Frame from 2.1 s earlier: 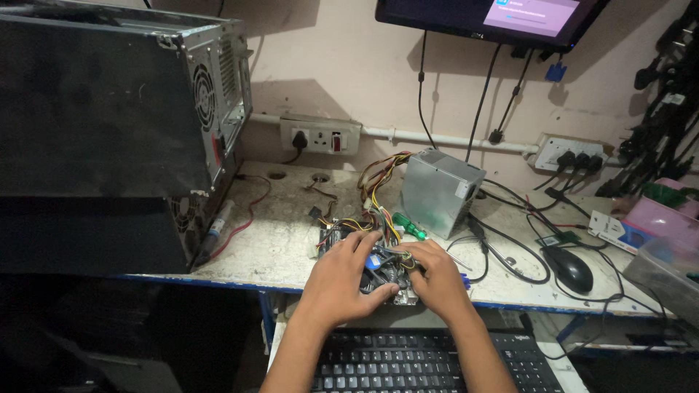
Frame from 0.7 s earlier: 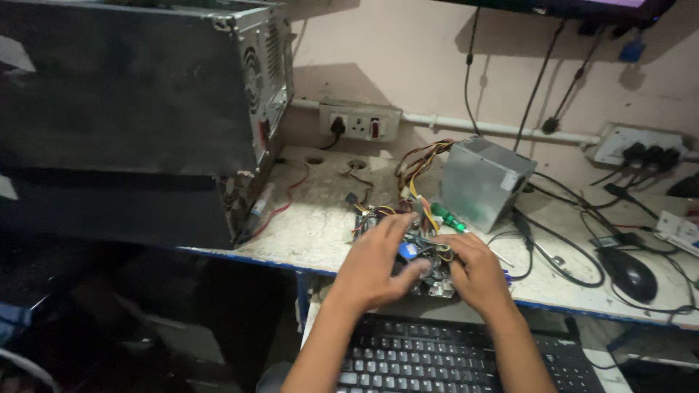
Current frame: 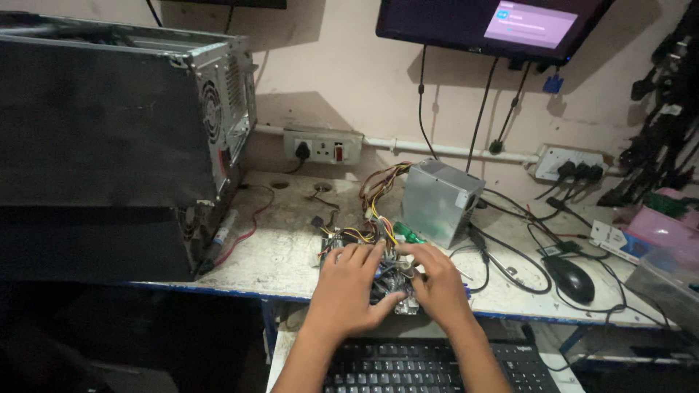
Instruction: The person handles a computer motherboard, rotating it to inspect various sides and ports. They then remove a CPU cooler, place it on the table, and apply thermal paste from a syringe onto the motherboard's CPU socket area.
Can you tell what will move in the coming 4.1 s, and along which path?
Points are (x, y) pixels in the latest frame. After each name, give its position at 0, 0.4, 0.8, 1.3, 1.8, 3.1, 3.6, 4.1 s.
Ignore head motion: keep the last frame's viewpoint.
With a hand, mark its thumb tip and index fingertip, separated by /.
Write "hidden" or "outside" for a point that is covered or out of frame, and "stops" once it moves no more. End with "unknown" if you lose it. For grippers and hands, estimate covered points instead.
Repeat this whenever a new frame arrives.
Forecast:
left hand: (402, 297)/(379, 244) (406, 309)/(389, 258) (403, 310)/(386, 263) stops
right hand: (414, 274)/(401, 248) (416, 265)/(396, 258) (417, 274)/(416, 270) (412, 267)/(404, 262) (435, 214)/(423, 213) (387, 247)/(400, 241) (386, 248)/(390, 239) (396, 239)/(400, 231)

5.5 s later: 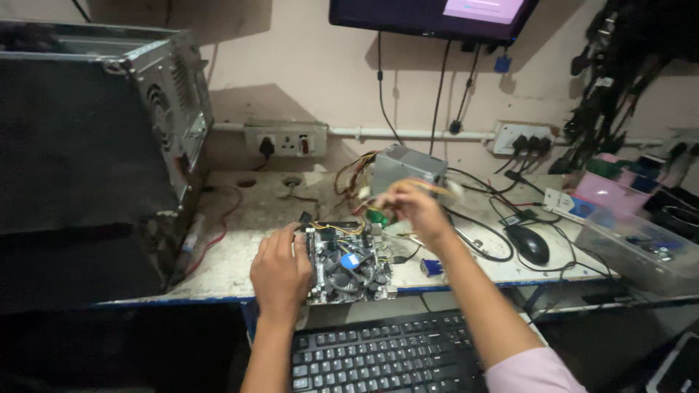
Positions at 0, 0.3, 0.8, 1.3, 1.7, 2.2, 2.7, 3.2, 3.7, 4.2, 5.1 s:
multicolored power supply wire bundle: (377, 201) (392, 217) (384, 205) (375, 206) (355, 201) (350, 204) (347, 189) (383, 220) (362, 213) (369, 210) (395, 215)
left hand: (298, 236)/(297, 226) (297, 237)/(295, 228) (317, 255)/(309, 235) (317, 259)/(308, 239) (315, 258)/(308, 239) (316, 257)/(309, 239) (317, 257)/(310, 239) (321, 258)/(313, 240) (319, 257)/(313, 237) (318, 256)/(309, 238) (314, 253)/(306, 235)
right hand: (399, 195)/(395, 204) (417, 232)/(438, 240) (397, 217)/(425, 219) (402, 209)/(416, 210) (350, 238)/(356, 225) (342, 221)/(349, 214) (351, 198)/(353, 198) (404, 227)/(405, 221) (359, 240)/(358, 225) (357, 234)/(360, 216) (465, 256)/(436, 241)

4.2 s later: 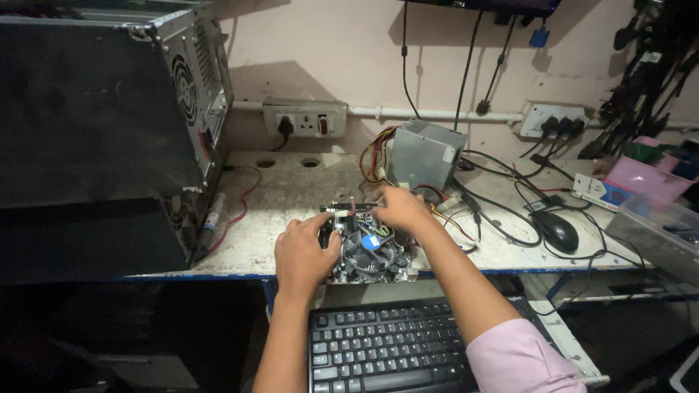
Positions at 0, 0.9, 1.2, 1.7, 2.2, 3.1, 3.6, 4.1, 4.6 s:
motherboard with CPU cooler: (368, 243) (364, 240) (367, 242) (365, 241) (363, 243) (378, 204) (374, 213) (371, 218) (366, 215)
multicolored power supply wire bundle: (388, 190) (416, 195) (456, 212) stops
black USB cable: (425, 241) (425, 241) (430, 248) (457, 252) stops
left hand: (337, 234)/(328, 216) (332, 231)/(324, 213) (334, 234)/(327, 215) (317, 220)/(317, 209) (304, 220)/(306, 206) (340, 215)/(327, 212) (326, 219)/(341, 204) (337, 212)/(343, 210) (336, 213)/(341, 208)
right hand: (374, 215)/(378, 197) (487, 239)/(456, 223) (426, 256)/(424, 248) (369, 283)/(390, 215) (357, 271)/(374, 222) (427, 198)/(399, 197) (419, 197)/(394, 199) (419, 205)/(393, 208) (421, 190)/(395, 197)

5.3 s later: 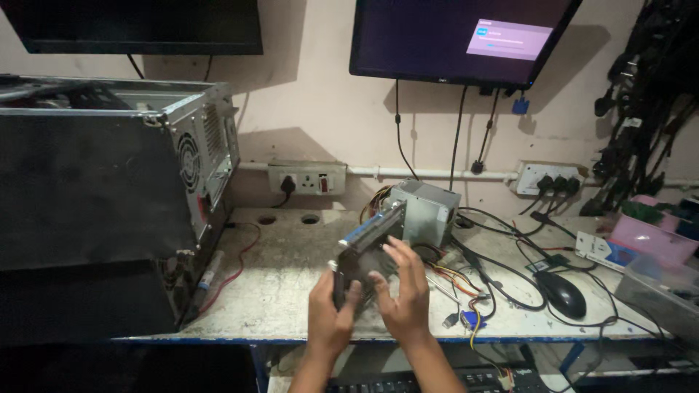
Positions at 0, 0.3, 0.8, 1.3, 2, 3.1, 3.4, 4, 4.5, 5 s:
motherboard with CPU cooler: (368, 257) (378, 264) (375, 270) (372, 277) (373, 273) (367, 278) (372, 280) (372, 282) (396, 277) (398, 285)
left hand: (358, 282)/(355, 274) (376, 294)/(365, 259) (366, 283)/(363, 269) (366, 284)/(358, 251) (367, 283)/(361, 251) (362, 287)/(368, 261) (365, 284)/(365, 258) (367, 285)/(372, 261) (387, 300)/(363, 257) (390, 309)/(377, 270)
right hand: (374, 272)/(389, 247) (389, 265)/(395, 251) (389, 267)/(391, 259) (391, 270)/(389, 261) (386, 267)/(398, 263) (378, 278)/(393, 272) (381, 280)/(396, 275) (381, 281)/(396, 275) (410, 266)/(415, 250) (414, 266)/(406, 255)

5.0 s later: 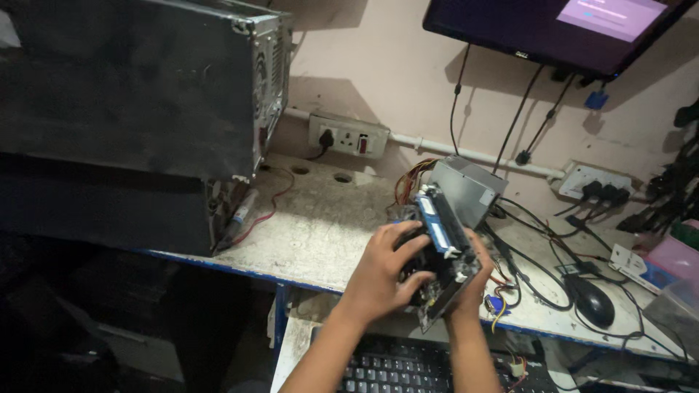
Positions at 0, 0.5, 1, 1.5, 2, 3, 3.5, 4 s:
motherboard with CPU cooler: (439, 257) (408, 242) (414, 243) (416, 252) stops
left hand: (430, 277)/(426, 236) (394, 261)/(401, 222) (393, 267)/(413, 223) (395, 275)/(418, 228) (395, 273)/(417, 231) (399, 276)/(422, 231) stops
right hand: (456, 241)/(448, 230) (420, 250)/(422, 234) (424, 243)/(439, 226) (429, 244)/(451, 218) (432, 246)/(457, 217) (433, 249)/(452, 218) (427, 250)/(444, 214) (427, 250)/(446, 215)

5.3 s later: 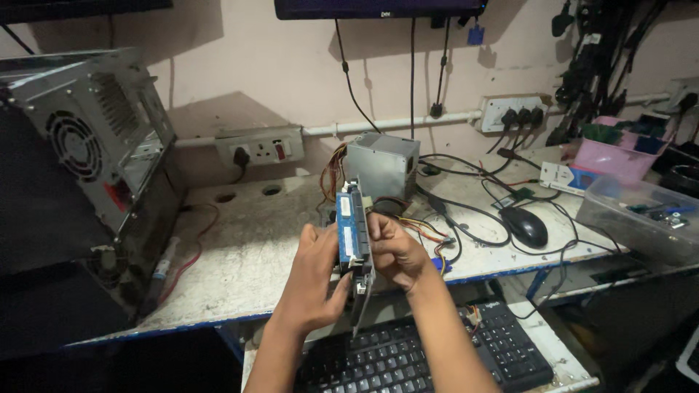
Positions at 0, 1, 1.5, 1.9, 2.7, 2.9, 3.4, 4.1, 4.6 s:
motherboard with CPU cooler: (355, 251) (335, 249) (339, 252) (342, 249) (343, 249) (343, 251) (346, 251) (332, 245) (321, 254)
left hand: (349, 281)/(351, 227) (333, 281)/(333, 231) (339, 279)/(333, 226) (342, 276)/(346, 229) (338, 278)/(342, 223) (340, 280)/(340, 223) (341, 280)/(344, 223) (325, 273)/(320, 223) (315, 267)/(302, 221)
right hand: (370, 243)/(379, 234) (349, 250)/(362, 236) (352, 248)/(362, 233) (354, 247)/(355, 214) (360, 246)/(363, 207) (356, 248)/(353, 203) (359, 247)/(350, 210) (362, 260)/(365, 250) (340, 267)/(342, 257)

